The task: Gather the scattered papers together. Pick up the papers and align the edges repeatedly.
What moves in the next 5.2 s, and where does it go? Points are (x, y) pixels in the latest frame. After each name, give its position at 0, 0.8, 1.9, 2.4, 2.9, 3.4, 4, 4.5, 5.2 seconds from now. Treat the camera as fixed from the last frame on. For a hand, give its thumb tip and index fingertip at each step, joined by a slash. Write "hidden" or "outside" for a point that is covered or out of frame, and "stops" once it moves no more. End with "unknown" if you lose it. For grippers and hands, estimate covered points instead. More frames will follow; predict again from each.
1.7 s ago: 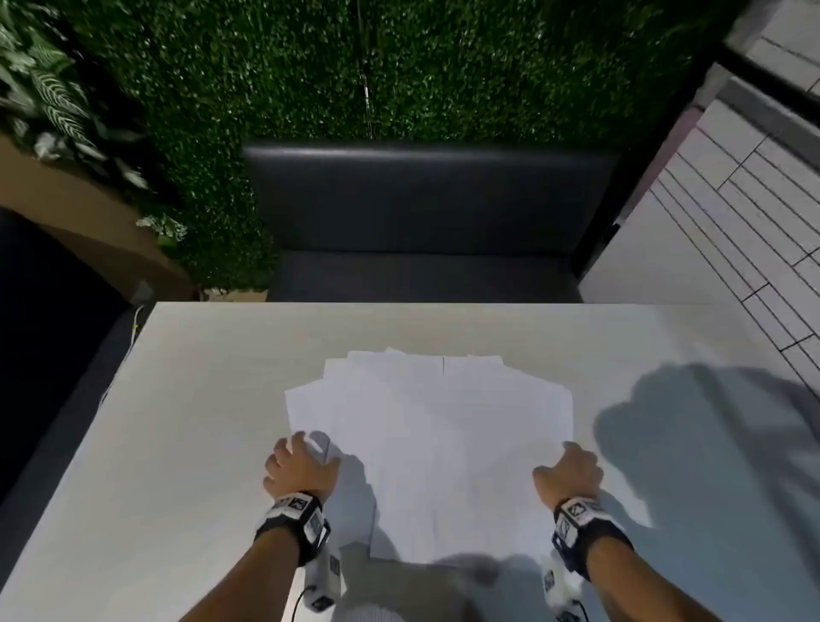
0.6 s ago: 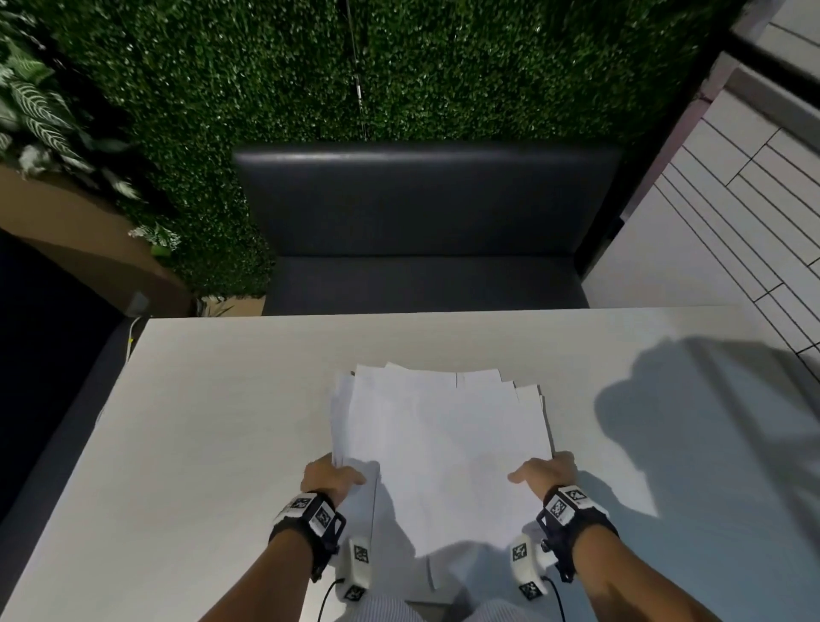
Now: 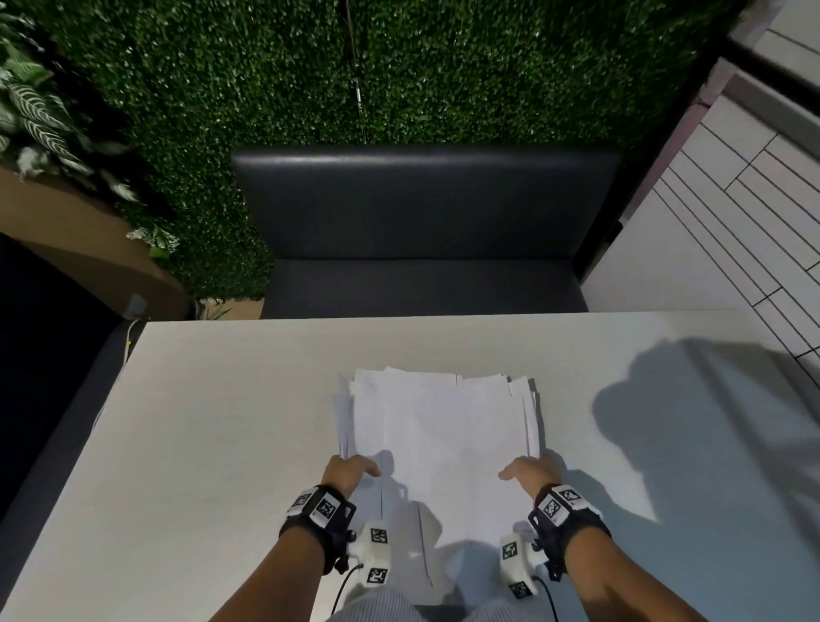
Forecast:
stack of white papers: (439, 475) (469, 452) (435, 464) (431, 465) (431, 465) (446, 463) (451, 457) (445, 457) (446, 449)
left hand: (381, 473)/(363, 466) (339, 480)/(334, 475) (363, 476)/(332, 465) (353, 509)/(353, 504) (366, 497)/(352, 491) (383, 492)/(380, 479) (366, 473)/(357, 448) (395, 470)/(372, 453) (401, 476)/(375, 456)
right hand: (504, 479)/(538, 466) (587, 420)/(594, 427) (520, 467)/(532, 427) (500, 470)/(507, 453) (507, 477)/(529, 448) (525, 482)/(530, 443) (532, 463)/(540, 443) (498, 471)/(518, 435) (483, 472)/(503, 462)

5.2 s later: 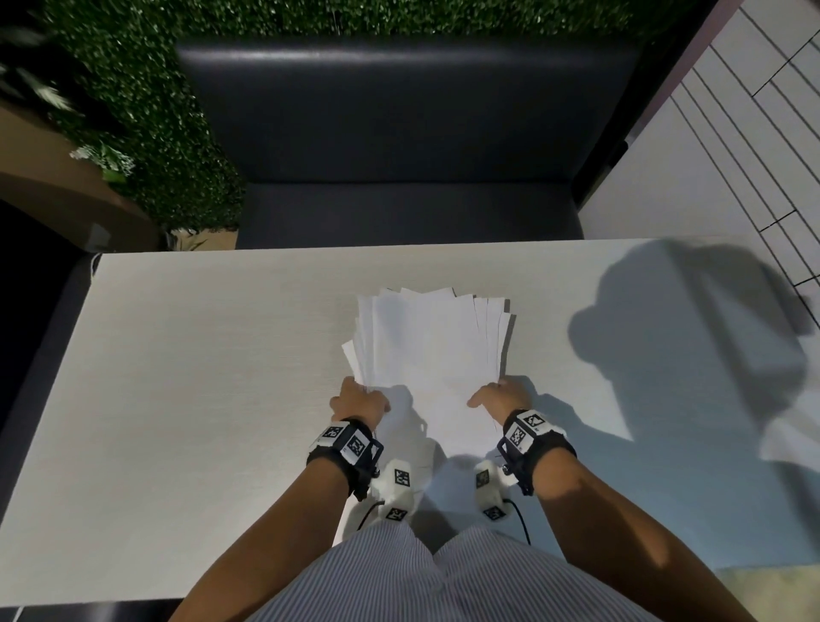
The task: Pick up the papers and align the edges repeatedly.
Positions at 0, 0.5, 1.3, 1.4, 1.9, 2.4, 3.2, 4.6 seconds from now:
stack of white papers: (432, 382) (436, 380) (443, 313) (442, 311) (451, 328) (453, 348) (450, 333) (448, 322)
left hand: (386, 409)/(360, 390) (386, 409)/(382, 396) (383, 347)/(374, 322) (383, 352)/(370, 319) (392, 344)/(377, 307) (408, 355)/(397, 314) (398, 347)/(394, 319) (407, 301)/(397, 278)
right hand: (469, 404)/(490, 393) (472, 407)/(488, 400) (480, 334)/(499, 323) (480, 339)/(498, 328) (497, 346)/(511, 323) (499, 352)/(516, 339) (491, 343)/(504, 328) (490, 311)/(503, 285)

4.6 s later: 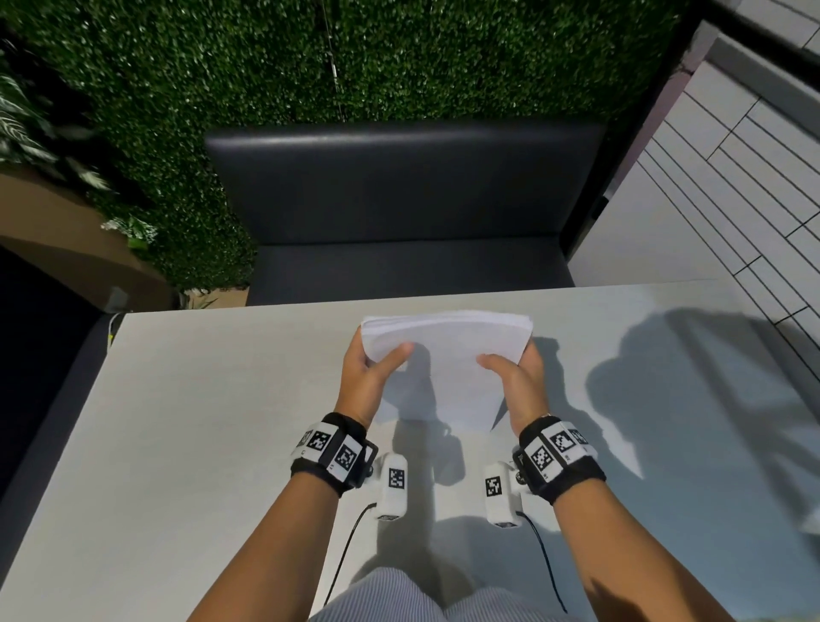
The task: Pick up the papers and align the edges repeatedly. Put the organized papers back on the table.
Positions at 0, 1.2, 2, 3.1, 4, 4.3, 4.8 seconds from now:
stack of white papers: (445, 365) (446, 368) (437, 384) (435, 376) (429, 373) (432, 370) (438, 371)
left hand: (406, 346)/(396, 327) (379, 314)/(382, 339) (392, 388)/(383, 354) (390, 367)/(383, 345) (348, 341)/(359, 334) (324, 329)/(355, 319) (402, 372)/(392, 355)
right hand: (482, 354)/(493, 331) (521, 309)/(503, 328) (490, 385)/(492, 355) (489, 376)/(493, 347) (482, 356)/(484, 335) (484, 355)/(488, 334) (487, 355)/(494, 338)

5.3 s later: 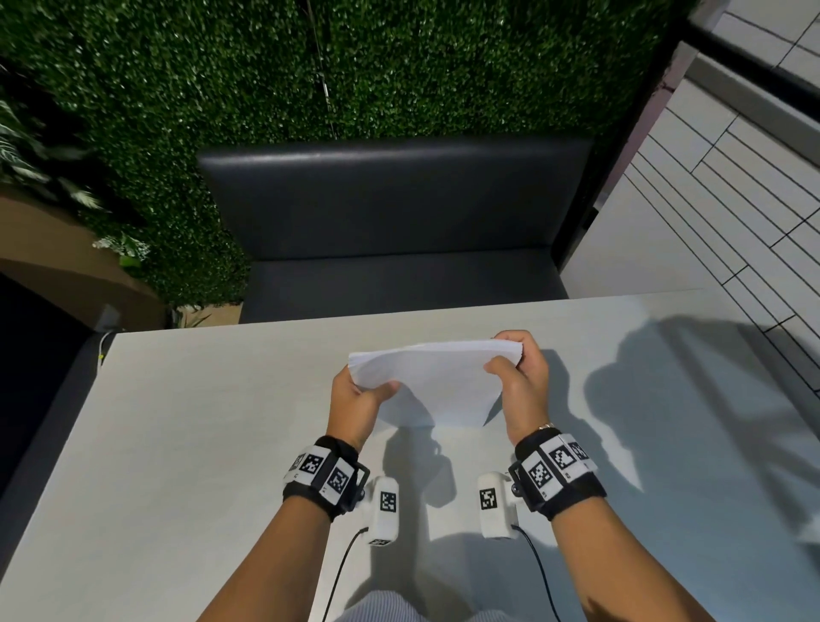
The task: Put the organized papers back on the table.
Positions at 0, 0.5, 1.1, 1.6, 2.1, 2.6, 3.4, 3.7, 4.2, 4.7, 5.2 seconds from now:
stack of white papers: (434, 381) (432, 379) (434, 379) (425, 372) (429, 395) (429, 414) (422, 359) (430, 363) (417, 382) (423, 400) (425, 397)
left hand: (396, 386)/(391, 365) (394, 379)/(390, 360) (399, 365)/(406, 352) (355, 382)/(334, 356) (365, 421)/(357, 393) (358, 430)/(356, 411) (359, 398)/(355, 378) (388, 418)/(385, 406) (377, 403)/(374, 387) (377, 414)/(378, 391) (388, 413)/(384, 390)
right hand: (489, 367)/(494, 349) (514, 350)/(515, 339) (458, 351)/(457, 292) (500, 354)/(490, 332) (486, 407)/(492, 384) (491, 410)/(497, 392) (529, 354)/(534, 361) (460, 385)/(472, 359) (465, 388)/(459, 366) (464, 403)/(472, 387) (478, 387)/(486, 363)

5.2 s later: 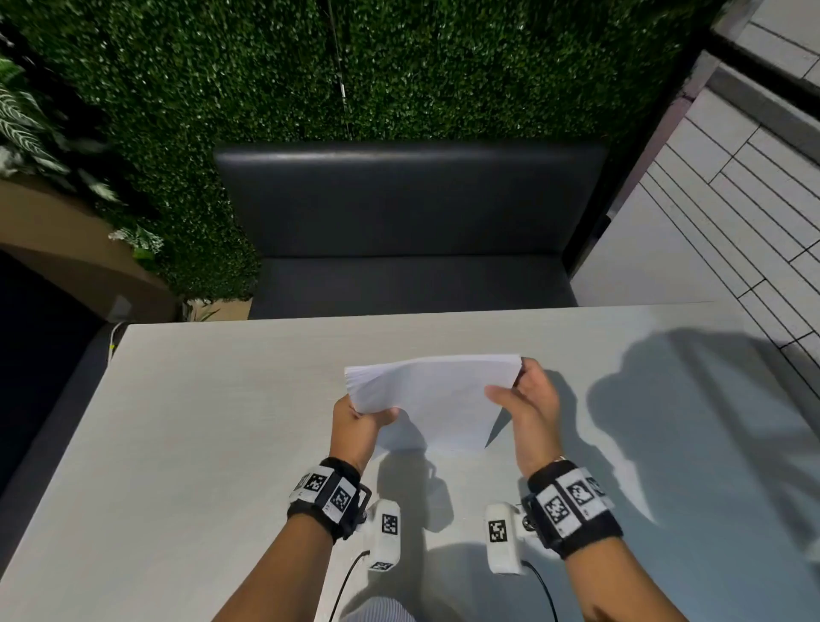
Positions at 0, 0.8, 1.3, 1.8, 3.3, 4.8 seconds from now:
stack of white papers: (433, 400) (432, 399) (435, 397) (439, 396) (435, 389) (430, 460)
left hand: (395, 415)/(392, 391) (393, 412)/(394, 395) (377, 405)/(383, 412) (381, 391)/(385, 398) (397, 400)/(390, 376) (383, 459)/(370, 445)
right hand: (488, 392)/(496, 368) (420, 357)/(427, 324) (354, 382)/(352, 384) (350, 382)/(352, 392) (472, 407)/(475, 390) (479, 445)/(481, 441)

